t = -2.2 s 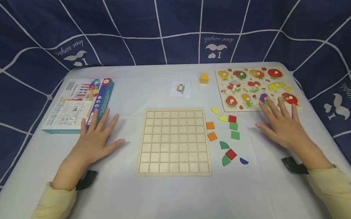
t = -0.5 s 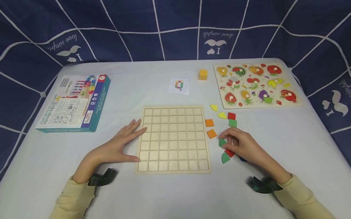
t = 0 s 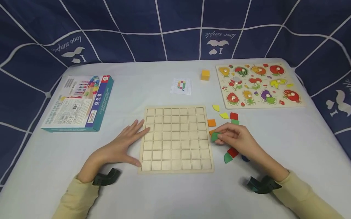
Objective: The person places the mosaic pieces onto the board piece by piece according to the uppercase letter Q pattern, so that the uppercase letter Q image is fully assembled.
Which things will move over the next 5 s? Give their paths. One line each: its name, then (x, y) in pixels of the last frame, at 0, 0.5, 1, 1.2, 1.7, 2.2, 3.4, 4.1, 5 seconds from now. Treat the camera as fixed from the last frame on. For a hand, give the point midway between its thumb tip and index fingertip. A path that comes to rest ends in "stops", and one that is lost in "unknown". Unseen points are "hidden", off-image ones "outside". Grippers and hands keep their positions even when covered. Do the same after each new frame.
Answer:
green quarter-circle tile: (214, 137) (188, 139) (186, 143) stops
green square tile: (237, 132) (237, 132) (237, 132) (237, 132) (237, 132) (237, 132) (237, 133) (225, 127) (185, 135)
right hand: (216, 137) (189, 139) (186, 143) (186, 143) (186, 142) (234, 118) (236, 134) (227, 125) (185, 133)

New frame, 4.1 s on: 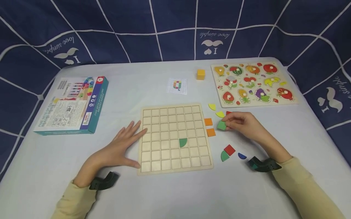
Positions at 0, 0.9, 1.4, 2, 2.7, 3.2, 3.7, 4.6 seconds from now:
green square tile: (222, 126) (182, 134) stops
green square tile: (231, 122) (231, 122) (231, 122) (231, 122) (230, 123) (230, 124) (202, 118) (182, 126)
right hand: (223, 124) (181, 133) (183, 132) (236, 118) (234, 125) (233, 125) (205, 118) (182, 125)

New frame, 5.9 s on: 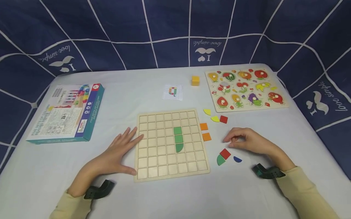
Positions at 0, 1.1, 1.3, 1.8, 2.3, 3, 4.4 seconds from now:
red square tile: (225, 154) (225, 146) (225, 145) (226, 146) (195, 132) (170, 147) (171, 148)
right hand: (226, 146) (225, 148) (225, 148) (226, 146) (197, 132) (170, 147) (206, 138)

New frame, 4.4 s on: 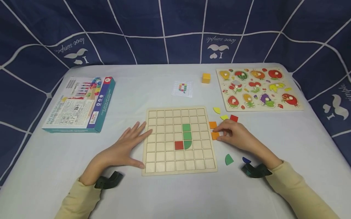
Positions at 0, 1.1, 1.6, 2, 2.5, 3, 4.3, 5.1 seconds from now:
orange square tile: (216, 136) (194, 121) (169, 128) (169, 135) stops
orange square tile: (213, 125) (213, 125) (213, 125) (213, 125) (213, 125) (213, 125) (207, 120) (169, 127)
right hand: (215, 137) (196, 119) (169, 126) (168, 133) (171, 131) (212, 124) (208, 118) (168, 125)

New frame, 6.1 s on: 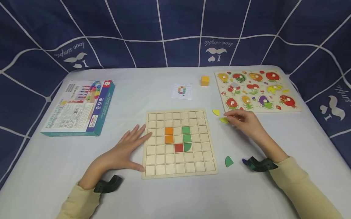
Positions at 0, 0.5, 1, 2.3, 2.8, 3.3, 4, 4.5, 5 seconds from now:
red square tile: (233, 121) (233, 121) (234, 123) (177, 124) (176, 126) (178, 124) stops
right hand: (225, 117) (234, 122) (237, 121) (176, 121) (174, 127) (174, 125) (174, 124) (192, 111) (227, 119)

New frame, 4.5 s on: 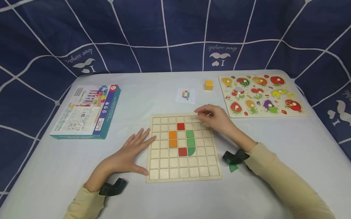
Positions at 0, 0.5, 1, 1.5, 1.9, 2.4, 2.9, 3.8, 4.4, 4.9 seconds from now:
yellow curved tile: (228, 124) (228, 124) (228, 124) (227, 125) (204, 121) (179, 122) (173, 126) stops
right hand: (195, 115) (231, 122) (229, 125) (227, 125) (202, 118) (177, 119) (170, 123) (199, 115) (219, 118) (218, 120)

